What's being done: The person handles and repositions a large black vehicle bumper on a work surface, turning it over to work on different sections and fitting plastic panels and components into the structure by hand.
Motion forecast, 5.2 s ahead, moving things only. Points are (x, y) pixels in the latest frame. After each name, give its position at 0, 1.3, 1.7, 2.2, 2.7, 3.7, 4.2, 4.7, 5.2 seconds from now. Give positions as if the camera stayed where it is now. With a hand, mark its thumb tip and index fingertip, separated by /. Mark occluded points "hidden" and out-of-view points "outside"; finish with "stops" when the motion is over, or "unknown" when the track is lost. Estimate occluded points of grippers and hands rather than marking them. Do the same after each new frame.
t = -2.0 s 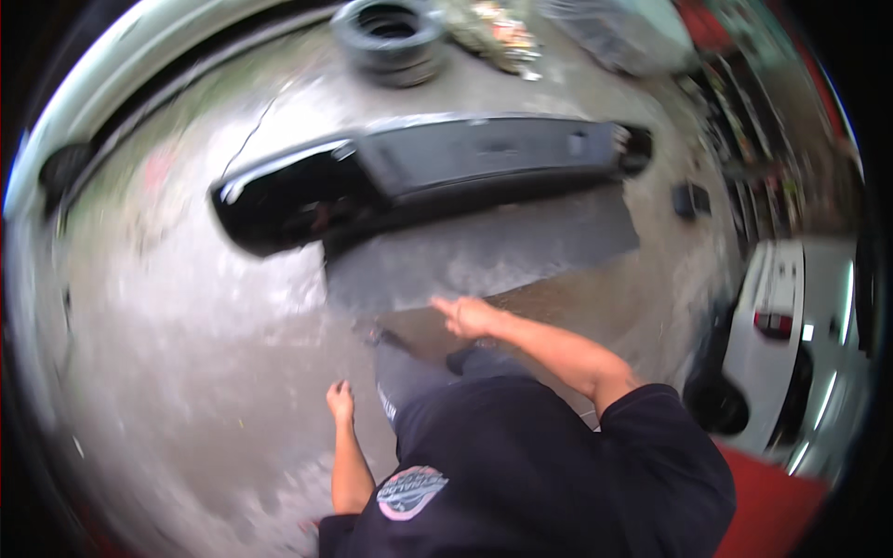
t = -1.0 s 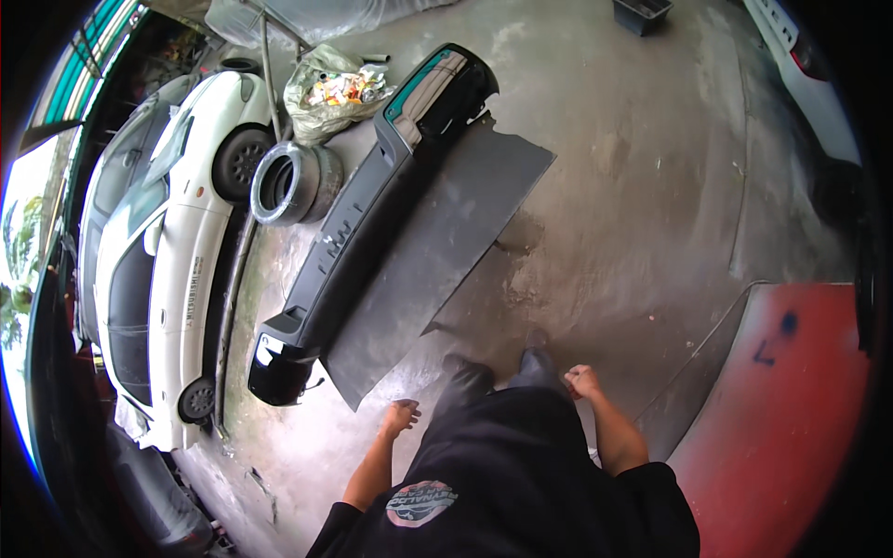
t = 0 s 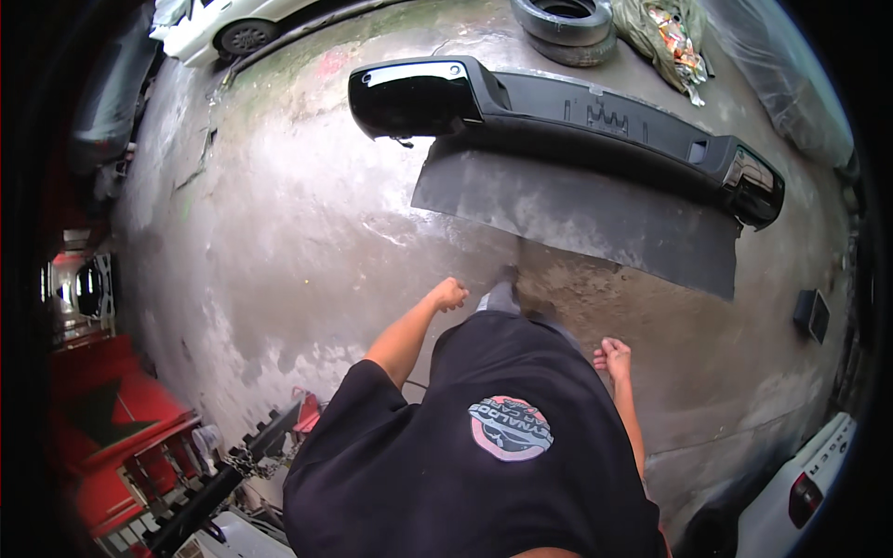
left hand: (467, 290)/(466, 292) (387, 262)/(392, 266) (394, 232)/(393, 244) (383, 279)/(383, 285) (388, 274)/(389, 280) (290, 236)/(294, 240) (328, 148)/(333, 150) (368, 102)/(368, 93) (356, 92)/(367, 79)
right hand: (603, 338)/(602, 336) (529, 262)/(530, 261) (527, 242)/(537, 229) (477, 158)/(468, 132) (503, 165)/(499, 155) (369, 129)/(372, 115) (384, 79)/(383, 69) (379, 80)/(380, 74) (362, 92)/(371, 72)

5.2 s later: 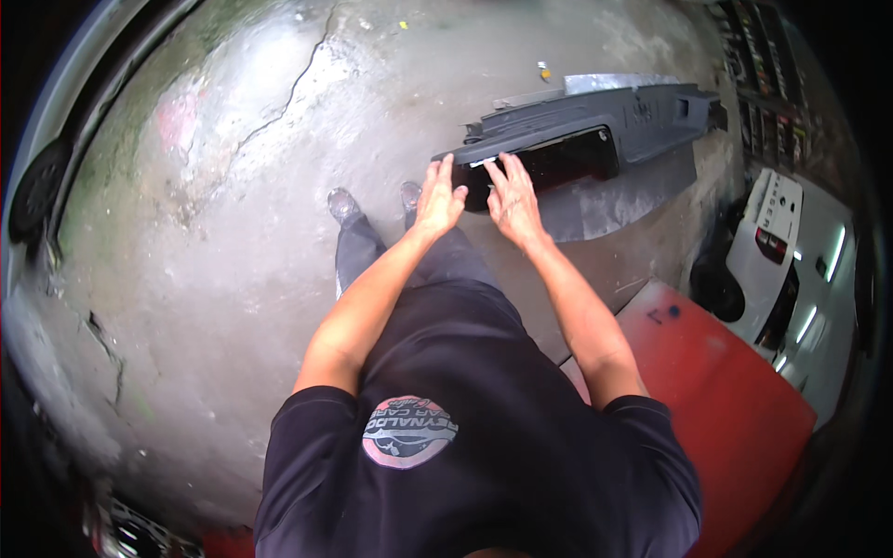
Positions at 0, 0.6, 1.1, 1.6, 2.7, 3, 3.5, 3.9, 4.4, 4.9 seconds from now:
left hand: (463, 185)/(448, 152) (426, 181)/(443, 146) (426, 184)/(443, 144) (433, 166)/(439, 142) (243, 64)/(248, 63) (333, 48)/(341, 51) outside outside outside (628, 12)/(619, 13)
right hand: (497, 190)/(493, 156) (482, 219)/(492, 211) (482, 216)/(488, 214) (474, 218)/(474, 208) (530, 202)/(542, 202) (572, 136)/(583, 128) (537, 41)/(537, 40) (575, 43)/(574, 45) (577, 65)/(573, 71) (576, 78)/(573, 75)

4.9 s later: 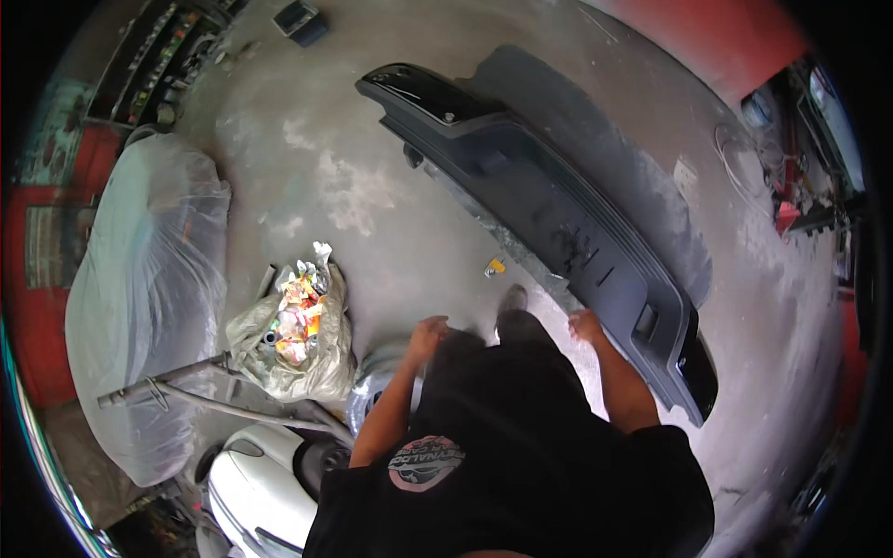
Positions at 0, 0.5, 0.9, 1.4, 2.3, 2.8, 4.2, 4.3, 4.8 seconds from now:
large black vehicle bumper: (579, 244) (579, 244) (579, 244) (579, 244) (579, 244) (579, 244) (579, 244) (579, 244) (518, 214)
hex key set in yellow holder: (495, 266) (495, 266) (495, 266) (495, 266) (411, 288) (483, 176) (497, 85) stops
dark gray rubber mat: (621, 167) (621, 167) (621, 167) (621, 167) (621, 167) (621, 167) (621, 167) (621, 167) (527, 120)
left hand: (439, 320)/(442, 317) (382, 264)/(386, 264) (372, 225)/(377, 227) (437, 261)/(445, 261) (414, 282)/(415, 280) (391, 210)/(396, 208) (352, 131)/(358, 143) (371, 79)/(378, 87) (470, 51)/(482, 36)
right hand: (568, 316)/(566, 320) (534, 286)/(532, 282) (460, 271)/(463, 266) (430, 300)/(434, 298) (409, 294)/(420, 301) (488, 179)/(491, 184) (450, 224)/(449, 235) (437, 212)/(437, 220) (421, 201)/(428, 200)

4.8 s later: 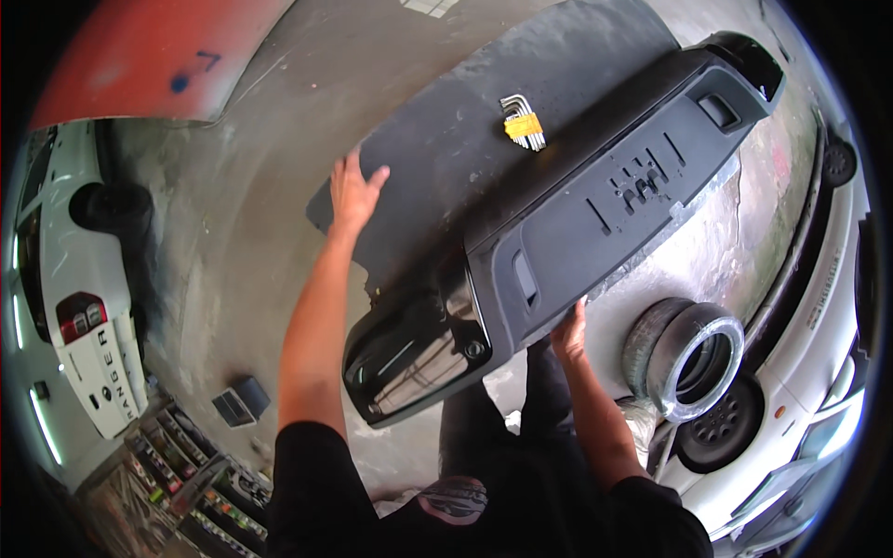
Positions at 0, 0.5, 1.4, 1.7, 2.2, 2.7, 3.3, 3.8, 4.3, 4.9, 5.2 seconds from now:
large black vehicle bumper: (617, 181) (611, 184) (625, 187) (611, 188) (605, 199) (602, 202) (601, 207) (567, 233) (545, 265) (554, 269) (524, 293)
dark gray rubber mat: (467, 133) (462, 134) (476, 137) (465, 147) (456, 149) (446, 166) (443, 166) (430, 161) (466, 165) (424, 193) (398, 217)
left hand: (384, 167)/(358, 145) (406, 143)/(375, 130) (405, 143)/(374, 123) (385, 159)/(356, 140) (372, 168)/(345, 150) (374, 180)/(347, 165) (371, 172)/(346, 165) (343, 176)/(323, 162) (345, 174)/(331, 157) (343, 181)/(320, 161) (323, 209)/(307, 189)
right hand: (580, 293)/(565, 283) (579, 303)/(569, 287) (592, 299)/(575, 281) (579, 307)/(554, 294) (563, 320)/(540, 308) (628, 286)/(600, 273) (625, 283)/(606, 271) (576, 318)/(559, 306) (540, 341)/(520, 331) (614, 317)/(596, 303) (588, 344)/(574, 325)

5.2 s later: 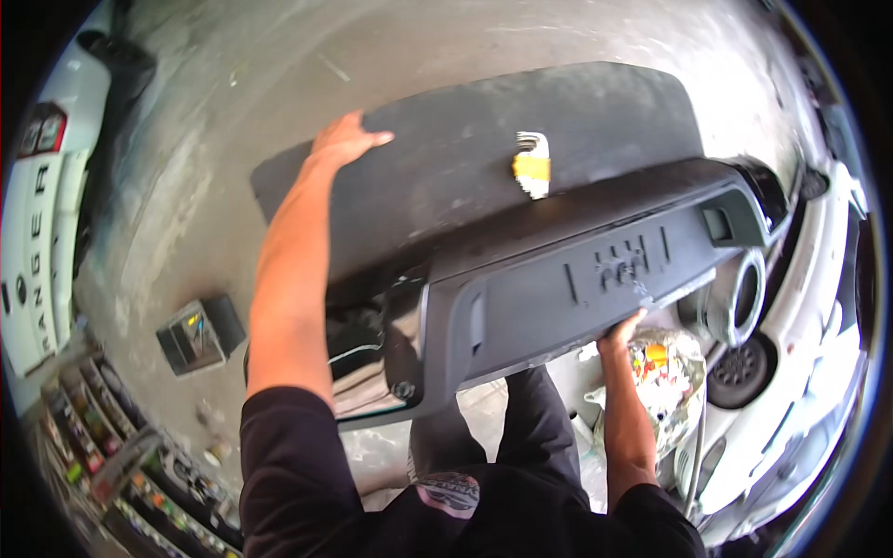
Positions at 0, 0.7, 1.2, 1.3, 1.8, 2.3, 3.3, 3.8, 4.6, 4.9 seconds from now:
large black vehicle bumper: (607, 251) (492, 315) stops
dark gray rubber mat: (488, 153) (403, 205) (388, 195) (397, 186) stops
left hand: (396, 130)/(368, 108) (281, 220)/(270, 202) (281, 227)/(264, 202) (286, 221)/(270, 191) (425, 321)/(415, 275) (441, 366)/(438, 336) (443, 420)/(442, 420) (441, 415)/(440, 420) (403, 402)/(409, 400) (399, 400)/(410, 402)
right hand: (650, 308)/(629, 291) (541, 368)/(517, 355) (539, 364)/(513, 355) (536, 360)/(511, 358) (522, 377)/(522, 372) (578, 404)/(583, 392) (595, 395)/(592, 393) (598, 398)/(596, 396) (539, 372)/(540, 361) (426, 299)/(416, 267)

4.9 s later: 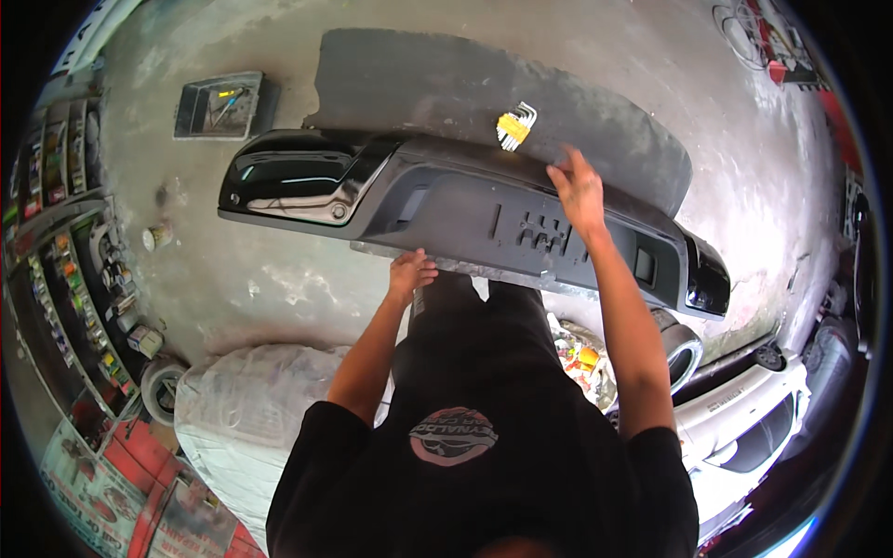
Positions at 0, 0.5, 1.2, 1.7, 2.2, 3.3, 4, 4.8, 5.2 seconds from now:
large black vehicle bumper: (537, 219) (537, 219) (538, 225) (539, 220) (563, 222) (605, 175) (567, 142) (530, 131) (547, 137)
hex key set in yellow holder: (515, 127) (515, 134) (617, 287) (575, 297) (588, 292) stops
left hand: (423, 246)/(426, 254) (439, 247)/(441, 256) (435, 233)/(446, 240) (424, 231)/(437, 238) (430, 228)/(443, 234) (478, 157)/(471, 163) (494, 134)/(484, 131) (508, 130)/(450, 132) (450, 150)/(442, 147)
right hand: (553, 170)/(561, 146) (524, 129)/(506, 111) (614, 289)/(617, 286) (579, 289)/(574, 287) (627, 293)/(626, 282) (688, 240)/(679, 241) (696, 225)/(686, 235) (616, 191)/(630, 192) (616, 189)/(628, 188)

